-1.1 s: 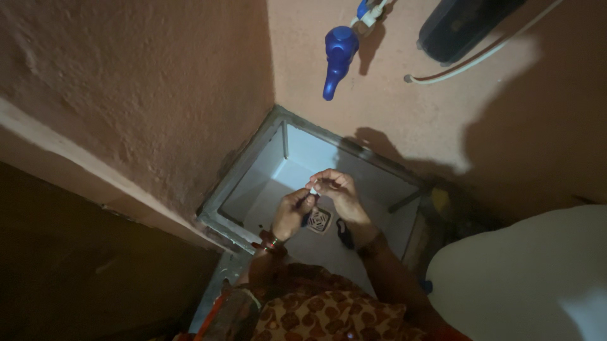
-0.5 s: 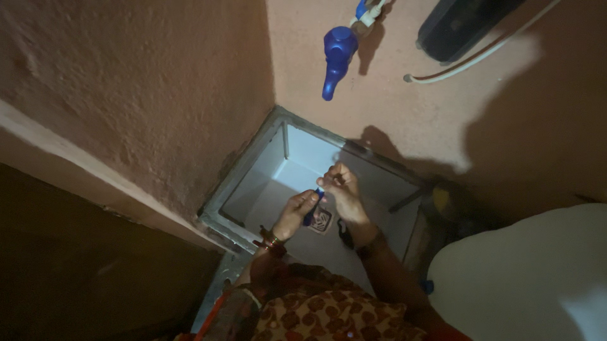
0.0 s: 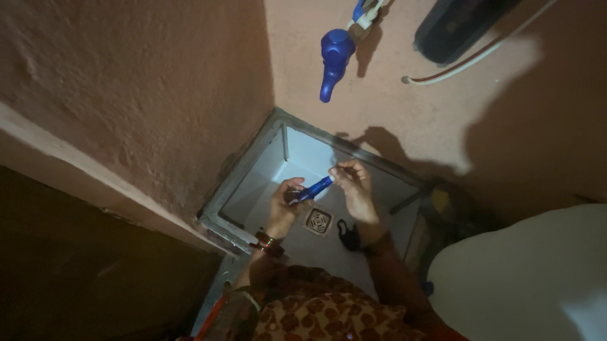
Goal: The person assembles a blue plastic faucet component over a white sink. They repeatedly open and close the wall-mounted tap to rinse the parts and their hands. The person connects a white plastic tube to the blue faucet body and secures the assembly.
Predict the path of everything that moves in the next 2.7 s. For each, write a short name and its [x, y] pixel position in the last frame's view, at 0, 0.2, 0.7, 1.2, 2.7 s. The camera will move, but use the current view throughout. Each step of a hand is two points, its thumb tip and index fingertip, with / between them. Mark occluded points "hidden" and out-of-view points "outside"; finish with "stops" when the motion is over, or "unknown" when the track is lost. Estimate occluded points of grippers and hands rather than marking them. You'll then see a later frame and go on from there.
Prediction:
blue faucet nozzle with white tip: [312, 190] [313, 183] [324, 148] [319, 98] [316, 107]
blue plastic tap with knob: [337, 53] [337, 53] [337, 53] [335, 41] [333, 38]
left hand: [311, 203]/[305, 181] [307, 191]/[293, 170] [298, 122]/[298, 115] [335, 14]/outside [353, 18]/[339, 25]
right hand: [336, 172]/[339, 170] [332, 177]/[332, 173] [321, 153]/[317, 141] [312, 103]/[314, 87] [326, 90]/[317, 77]

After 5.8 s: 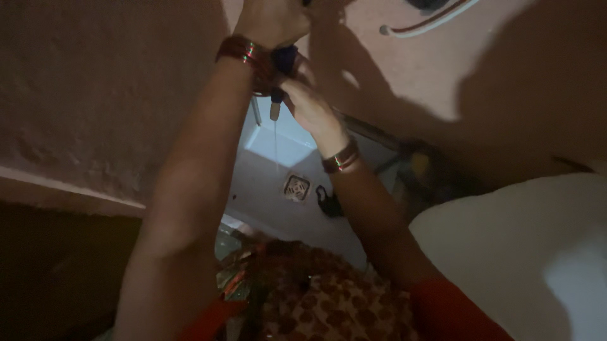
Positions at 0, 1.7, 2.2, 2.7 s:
blue faucet nozzle with white tip: [280, 80] [278, 62] stops
blue plastic tap with knob: [289, 14] [284, 2] hidden hidden
left hand: [304, 16]/[301, 5] [277, 202]/[275, 178] [289, 217]/[289, 195] [291, 224]/[290, 200]
right hand: [270, 74]/[267, 59] [358, 201]/[358, 192] unknown

